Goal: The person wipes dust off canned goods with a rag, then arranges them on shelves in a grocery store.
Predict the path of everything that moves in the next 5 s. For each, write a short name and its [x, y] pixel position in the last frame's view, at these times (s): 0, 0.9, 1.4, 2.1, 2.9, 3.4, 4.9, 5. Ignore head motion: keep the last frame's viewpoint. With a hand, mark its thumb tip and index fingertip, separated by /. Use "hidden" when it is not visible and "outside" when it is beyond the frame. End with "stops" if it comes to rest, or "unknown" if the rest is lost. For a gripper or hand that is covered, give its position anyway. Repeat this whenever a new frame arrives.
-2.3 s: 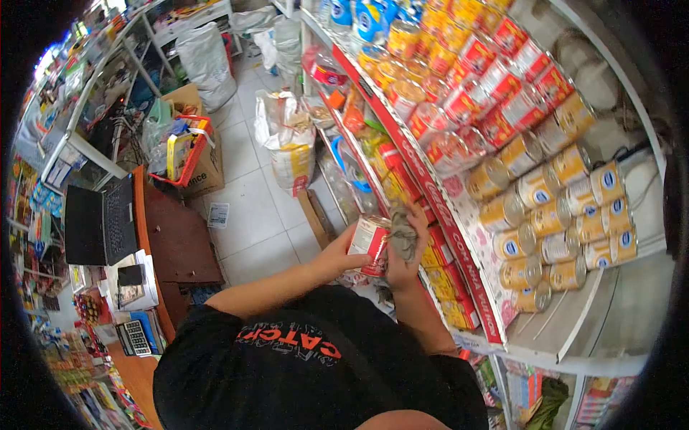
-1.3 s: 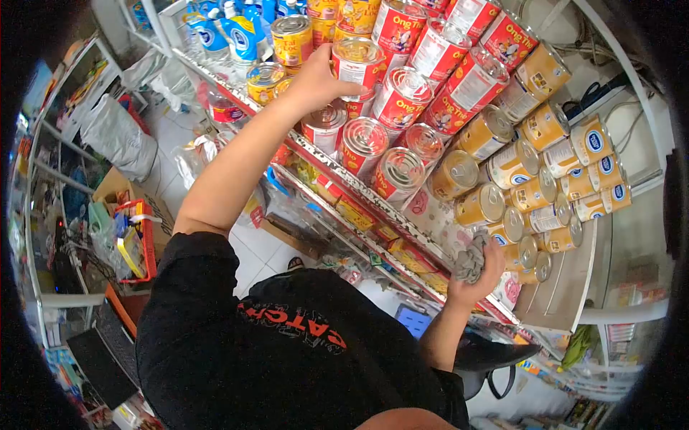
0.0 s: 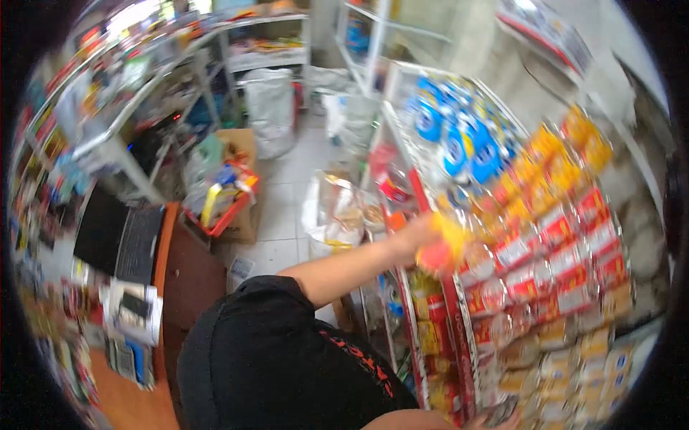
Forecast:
gray cleaning rag: [500, 412] [365, 425] outside outside hidden hidden hidden hidden
yellow condensed milk can: [441, 244] [347, 429] outside outside hidden hidden hidden hidden
left hand: [437, 239]/[458, 230] outside/[345, 420] outside/[197, 423] outside unknown
right hand: [497, 404]/[519, 406] [360, 425]/[361, 418] outside/[237, 423] outside unknown

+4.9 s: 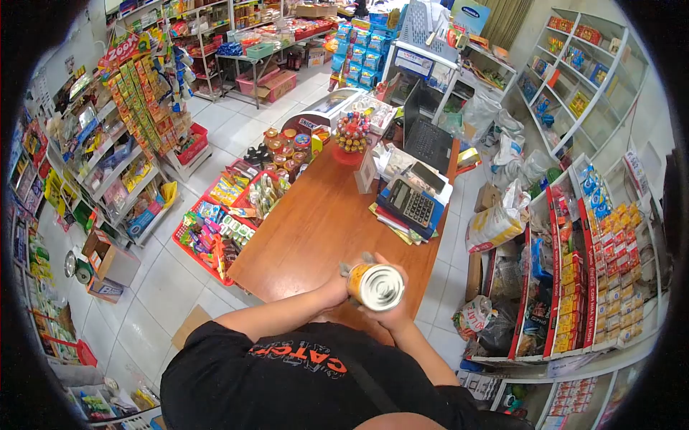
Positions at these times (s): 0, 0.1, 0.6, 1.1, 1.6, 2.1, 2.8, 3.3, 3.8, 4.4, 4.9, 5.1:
gray cleaning rag: [353, 267] [351, 306] [380, 324] [398, 274] [394, 265] [381, 247] [334, 237] [296, 254] [383, 271] [458, 320] [504, 380] [520, 382]
yellow condensed milk can: [376, 286] [377, 279] [368, 284] [360, 266] [375, 288] [369, 283] [331, 266] [311, 268] [378, 291] [494, 329] [525, 362] [529, 359]
left hand: [370, 276]/[375, 268] [362, 268]/[360, 256] [367, 277]/[373, 257] [350, 243]/[359, 240] [383, 295]/[391, 242] [369, 275]/[379, 233] [343, 263]/[323, 225] [309, 272]/[297, 265] [385, 285]/[383, 276] [464, 290]/[473, 301] [525, 348]/[522, 354] [535, 347]/[537, 353]
right hand: [356, 311]/[387, 264] [362, 301]/[379, 266] [368, 285]/[374, 263] [399, 273]/[404, 251] [422, 284]/[410, 245] [408, 257]/[388, 229] [347, 284]/[338, 249] [312, 279]/[300, 254] [395, 293]/[385, 272] [491, 345]/[502, 323] [528, 380]/[541, 356] [570, 383]/[581, 369]

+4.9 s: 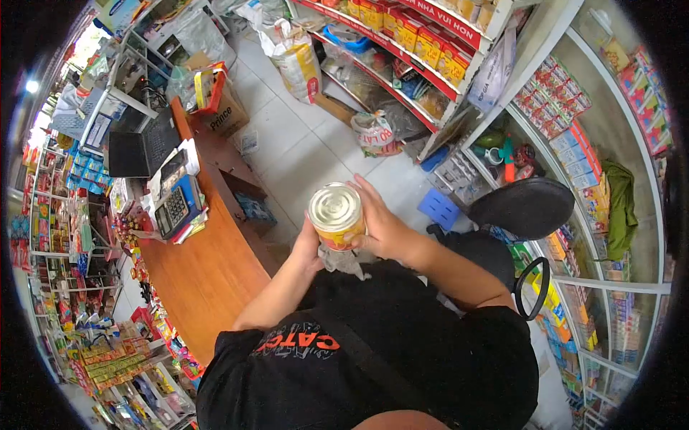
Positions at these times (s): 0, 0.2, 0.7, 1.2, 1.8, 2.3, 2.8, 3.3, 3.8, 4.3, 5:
gray cleaning rag: [340, 260] [360, 246] [320, 170] [251, 116] [252, 65] [260, 34] [248, 28] [238, 18] [257, 17] [227, 15] [213, 112]
yellow condensed milk can: [337, 216] [341, 203] [315, 135] [250, 95] [257, 45] outside outside outside outside hidden hidden
yellow condensed milk can: hidden hidden hidden hidden outside outside outside outside outside [233, 8] [187, 134]
left hand: [313, 204]/[338, 199] [321, 188]/[347, 181] [296, 122]/[321, 123] [227, 87]/[253, 86] [249, 49]/[255, 50] [244, 31]/[256, 30] [239, 24]/[246, 23] [231, 13]/[238, 13] [249, 13]/[257, 12] [223, 12]/[225, 15] [179, 144]/[186, 133]
right hand: [348, 250]/[348, 185] [418, 207]/[411, 157] outside outside [247, 37]/[246, 28] outside outside outside outside outside [209, 118]/[200, 124]

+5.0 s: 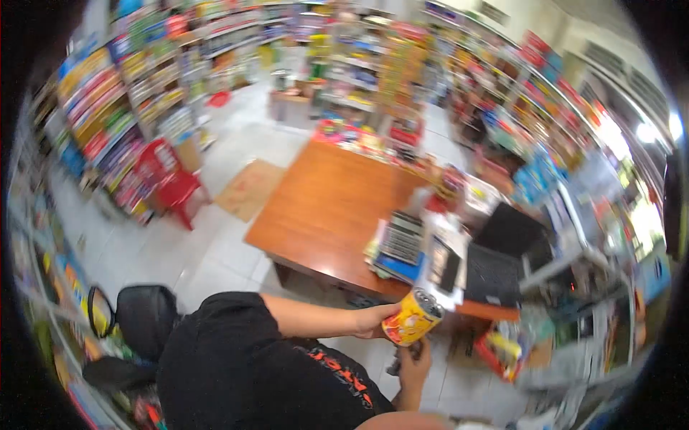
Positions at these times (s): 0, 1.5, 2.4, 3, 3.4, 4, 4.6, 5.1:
gray cleaning rag: [405, 356] [492, 366] [463, 343] [450, 271] [437, 269] [416, 280] [416, 300] [430, 341]
yellow condensed milk can: [412, 317] [486, 378] [473, 357] [442, 302] [463, 284] [437, 292] [437, 319] hidden
left hand: [402, 303]/[417, 316] [493, 385]/[503, 358] [468, 352]/[466, 344] [453, 289]/[451, 282] [437, 274]/[432, 270] [420, 280]/[417, 274] [415, 302]/[416, 295] [440, 334]/[438, 329]
right hand: [401, 348]/[413, 335] [492, 369]/[501, 353] [481, 373]/[493, 343] [446, 294]/[459, 287] [470, 284]/[484, 283] [433, 290]/[461, 281] [420, 324]/[452, 316] unknown

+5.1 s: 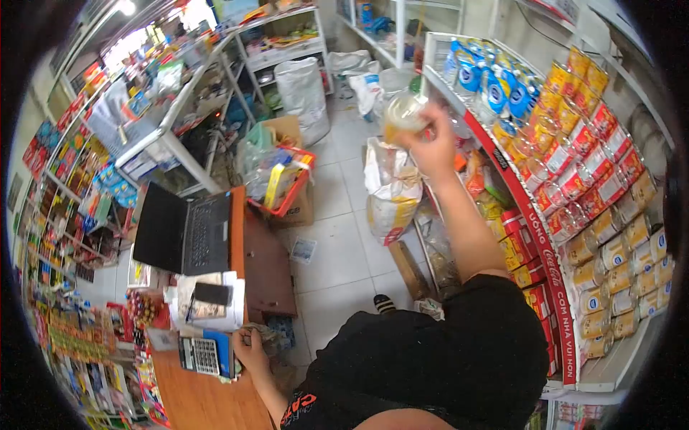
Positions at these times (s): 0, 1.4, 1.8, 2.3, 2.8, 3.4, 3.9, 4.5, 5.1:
gray cleaning rag: [264, 339] [309, 269] [307, 269] [317, 262] [315, 258] [312, 237] [303, 226] [292, 259] [303, 284]
yellow condensed milk can: [405, 118] [576, 93] [578, 94] [575, 95] [575, 95] [575, 95] [575, 95] hidden hidden
red and white condensed milk can: [629, 164] [629, 164] [629, 164] [629, 160] [629, 156] [594, 101] [313, 265] [282, 311] [317, 304]
left hand: [253, 332]/[249, 336] [299, 262]/[294, 268] [298, 262]/[294, 270] [307, 255]/[302, 264] [306, 250]/[299, 260] [324, 251]/[305, 233] [327, 305]/[289, 239] [259, 324]/[282, 297] [312, 307]/[308, 300]
right hand: [397, 136]/[419, 115] [574, 86]/[589, 89] [586, 101]/[598, 97] [626, 150]/[632, 149] [632, 158]/[636, 155] [602, 129]/[611, 131] [349, 266]/[337, 260] [302, 267]/[282, 253] [304, 291]/[294, 291]

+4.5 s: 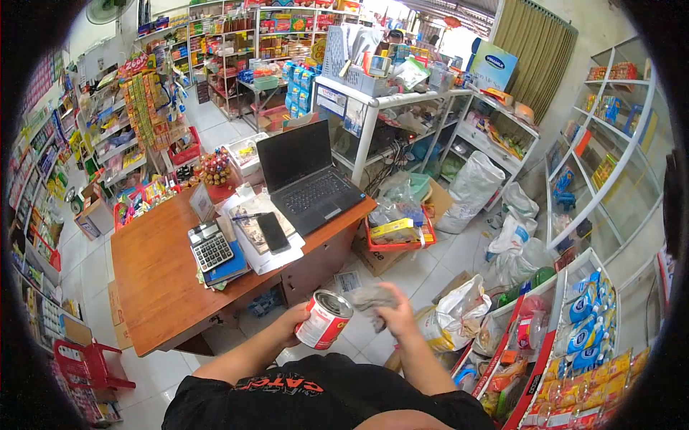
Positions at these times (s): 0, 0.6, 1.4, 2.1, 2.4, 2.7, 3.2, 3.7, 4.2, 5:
gray cleaning rag: [371, 300] [354, 320] [354, 325] [331, 323] [312, 344] [280, 335] [268, 335] [265, 337] [304, 327] [292, 299]
red and white condensed milk can: [324, 319] [338, 338] [322, 333] [305, 316] [321, 322] [296, 323] [286, 323] [284, 323] [329, 303] [315, 318]
left hand: [308, 312]/[336, 312] [338, 338]/[337, 329] [313, 322]/[330, 325] [288, 304]/[321, 303] [318, 336]/[318, 311] [279, 310]/[295, 307] [275, 315]/[281, 311] [274, 318]/[273, 315] [304, 328]/[304, 324] [299, 301]/[297, 292]
right hand: [371, 312]/[370, 289] [348, 324]/[342, 316] [354, 323]/[346, 316] [347, 339]/[355, 290] [320, 344]/[323, 302] [292, 341]/[295, 300] [280, 345]/[291, 300] [286, 343]/[287, 304] [314, 318]/[349, 287] [308, 319]/[330, 297]

